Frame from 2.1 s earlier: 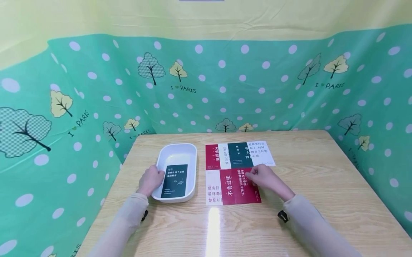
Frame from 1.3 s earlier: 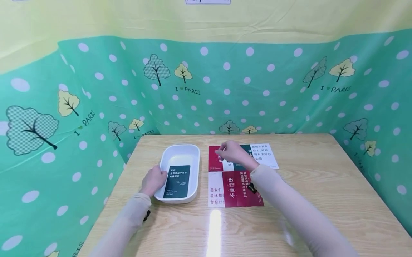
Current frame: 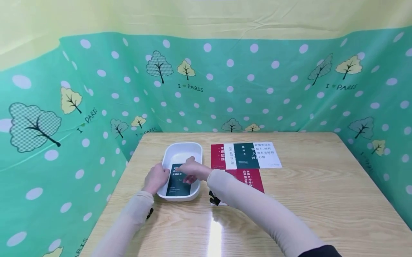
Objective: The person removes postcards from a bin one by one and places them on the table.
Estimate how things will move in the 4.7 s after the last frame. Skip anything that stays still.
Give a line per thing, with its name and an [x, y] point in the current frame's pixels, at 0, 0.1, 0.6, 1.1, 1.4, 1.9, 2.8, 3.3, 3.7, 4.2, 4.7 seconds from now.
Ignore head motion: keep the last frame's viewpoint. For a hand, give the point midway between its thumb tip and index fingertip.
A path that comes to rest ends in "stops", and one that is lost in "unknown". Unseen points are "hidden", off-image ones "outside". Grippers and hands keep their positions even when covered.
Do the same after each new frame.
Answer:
dark green postcard with small text and illustration: [179, 180] [179, 180] [177, 180] [176, 177] [176, 176] [177, 175] [184, 175] [184, 175] [185, 175] [186, 174] [191, 172]
right hand: [181, 166] [181, 166] [176, 170] [179, 171] [180, 169] [180, 170] [186, 168] [187, 169] [188, 168] [189, 168] [194, 167]

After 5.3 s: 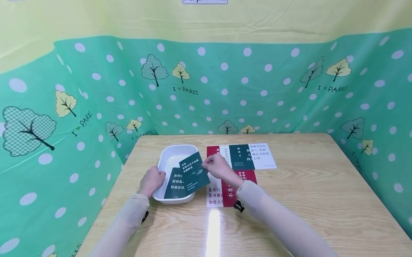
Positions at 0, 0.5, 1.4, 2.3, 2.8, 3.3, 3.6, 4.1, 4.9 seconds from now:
dark green postcard with small text and illustration: [194, 173] [206, 172] [237, 178] [257, 183] [260, 186] stops
right hand: [200, 166] [212, 166] [245, 175] [267, 181] [269, 184] [271, 188] stops

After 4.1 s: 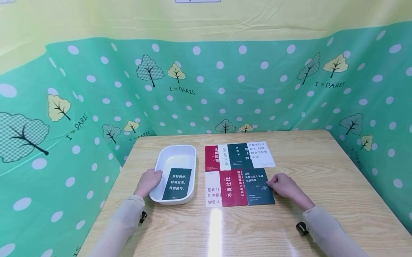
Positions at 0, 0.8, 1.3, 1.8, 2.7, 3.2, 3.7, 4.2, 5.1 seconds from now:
right hand: [269, 187] [269, 186] [270, 186] [264, 174] [198, 142] [172, 166] [168, 181] [172, 172] [167, 177]

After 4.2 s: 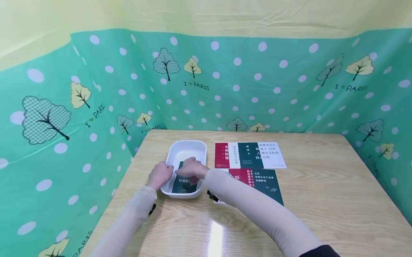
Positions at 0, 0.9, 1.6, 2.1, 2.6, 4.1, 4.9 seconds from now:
dark green postcard with three lines of large text: [186, 178] [180, 177] [180, 176] [180, 171] [180, 170] [197, 164] [217, 162]
right hand: [182, 166] [178, 171] [186, 165] [183, 166] [183, 167] [204, 159] [225, 160]

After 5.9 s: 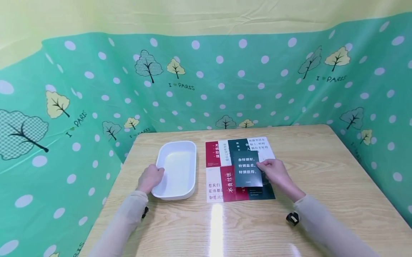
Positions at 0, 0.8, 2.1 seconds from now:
dark green postcard with three lines of large text: [247, 168] [272, 179] [270, 182]
right hand: [257, 166] [282, 178] [281, 181]

